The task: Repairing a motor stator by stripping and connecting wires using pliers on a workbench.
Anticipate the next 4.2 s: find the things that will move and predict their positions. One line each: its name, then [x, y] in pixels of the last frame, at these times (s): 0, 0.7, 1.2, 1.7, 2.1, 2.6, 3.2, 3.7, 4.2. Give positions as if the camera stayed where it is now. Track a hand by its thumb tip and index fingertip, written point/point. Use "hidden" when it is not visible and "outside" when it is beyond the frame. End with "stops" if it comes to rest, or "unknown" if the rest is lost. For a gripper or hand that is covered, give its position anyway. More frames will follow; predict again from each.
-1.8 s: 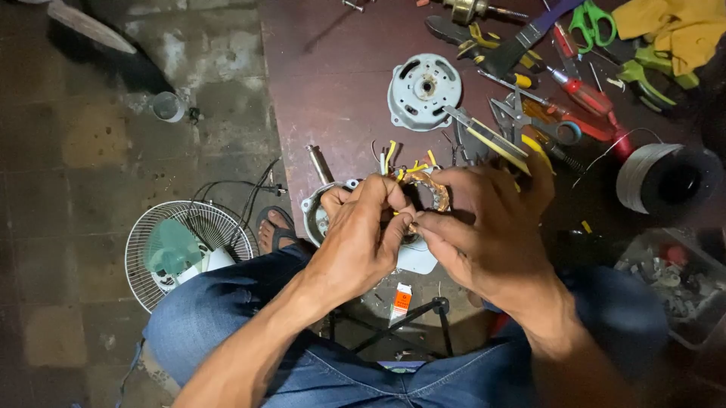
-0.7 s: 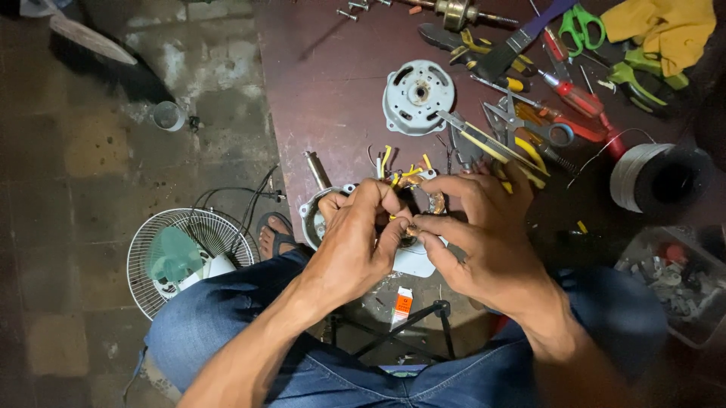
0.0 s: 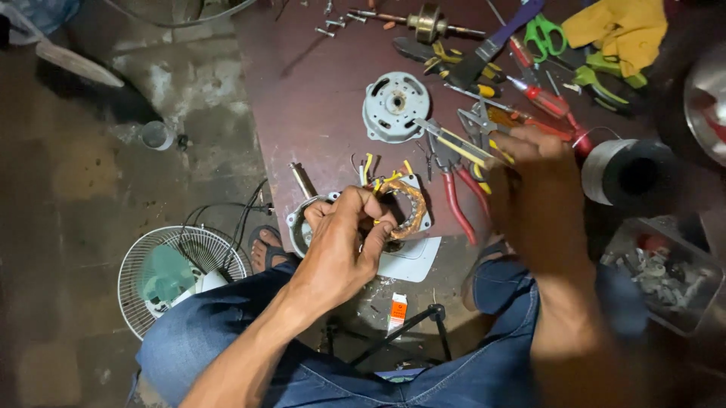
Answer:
yellow utility knife: [461, 146] [478, 143] [479, 138] [503, 122] stops
yellow-handled needle-nose pliers: [487, 136] [487, 136] [487, 136] [487, 136] [494, 157] [517, 194] [506, 210] [456, 232] [444, 216]
gray-handled scissors: [484, 122] [485, 123] [500, 115] [523, 104] [516, 107] stops
right hand: [495, 164]/[492, 137] [509, 157]/[513, 136] [513, 141]/[527, 133] [479, 173]/[496, 161] [481, 183]/[502, 165] [491, 189]/[505, 234] [474, 220]/[480, 247] [477, 229]/[451, 208] [468, 193]/[437, 186]

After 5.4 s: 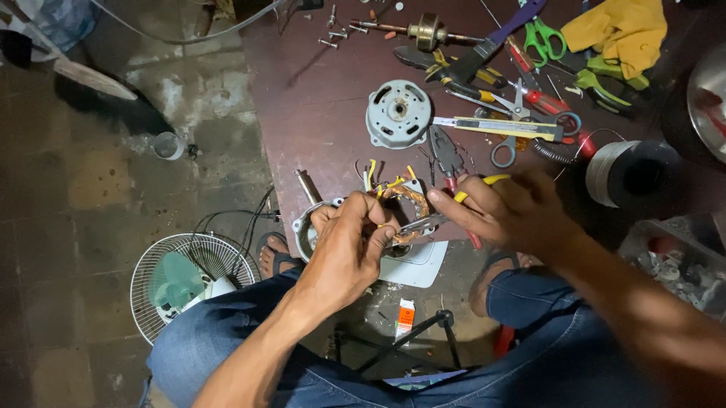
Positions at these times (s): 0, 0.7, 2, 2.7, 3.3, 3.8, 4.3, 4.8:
yellow-handled needle-nose pliers: [438, 218] [435, 218] [435, 217] [436, 217] [437, 219] [442, 225] [445, 236] [444, 243]
right hand: [459, 193]/[432, 194] [454, 188]/[428, 194] [451, 187]/[425, 191] [454, 182]/[431, 190] [450, 190]/[441, 195] [459, 202]/[453, 200] [461, 234]/[455, 224] [464, 258]/[463, 249]

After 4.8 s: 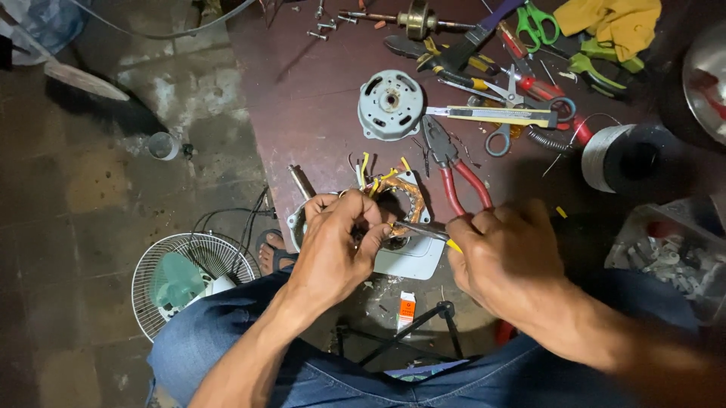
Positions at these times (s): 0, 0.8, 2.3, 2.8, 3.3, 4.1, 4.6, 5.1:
yellow-handled needle-nose pliers: [440, 233] [440, 233] [444, 232] [476, 187] [490, 141] [488, 151] stops
right hand: [461, 248]/[459, 239] [465, 253]/[466, 250] [460, 268]/[488, 272] [466, 218]/[481, 216] [483, 158]/[516, 143] [409, 224]/[401, 198] [410, 224]/[405, 206] [404, 217]/[407, 207]

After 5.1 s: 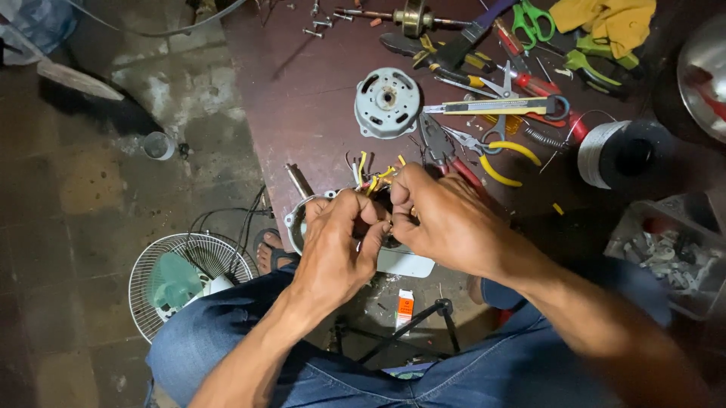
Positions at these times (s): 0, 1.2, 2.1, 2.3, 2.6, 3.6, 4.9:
right hand: [401, 215]/[404, 205] [403, 221]/[407, 220] [399, 219]/[409, 224] [397, 221]/[407, 227] [394, 222]/[402, 225] [400, 216]/[412, 222] [403, 221]/[418, 223]

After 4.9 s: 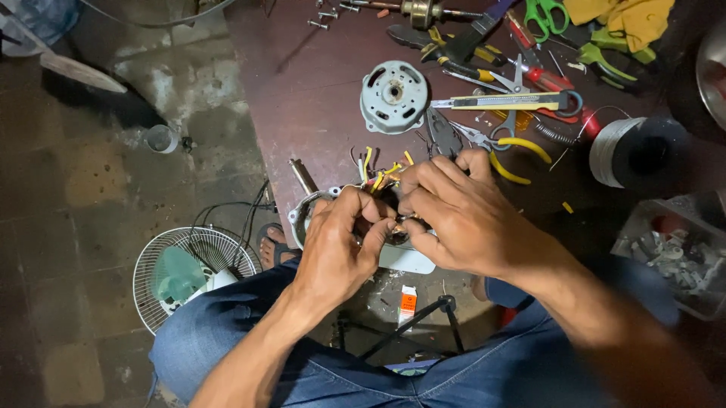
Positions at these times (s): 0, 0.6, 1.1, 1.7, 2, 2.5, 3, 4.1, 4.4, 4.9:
right hand: [408, 219]/[425, 221] [406, 213]/[425, 224] [404, 212]/[425, 225] [413, 222]/[420, 227] [420, 225]/[422, 225] [412, 225]/[418, 222] [413, 231]/[415, 231] [402, 224]/[407, 236] [404, 251]/[400, 249] [418, 233]/[407, 225]

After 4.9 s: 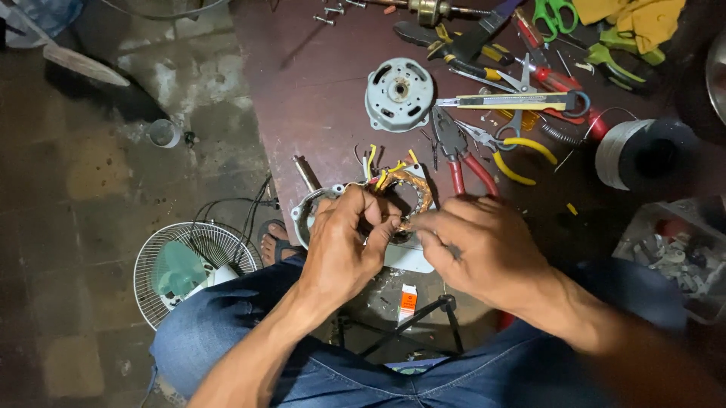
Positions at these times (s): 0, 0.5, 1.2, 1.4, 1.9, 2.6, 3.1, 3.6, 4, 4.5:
left hand: [390, 221]/[375, 226] [397, 222]/[378, 226] [396, 220]/[375, 226] [397, 220]/[376, 226] [399, 220]/[376, 225] [393, 221]/[390, 229] [391, 232]/[382, 234] stops
right hand: [422, 232]/[411, 223] [421, 227]/[409, 223] [416, 220]/[412, 218] [412, 217]/[404, 217] [410, 212]/[415, 224] [412, 213]/[417, 225] [410, 215]/[418, 226] [421, 221]/[417, 217] [411, 227]/[403, 218] [411, 215]/[410, 217]

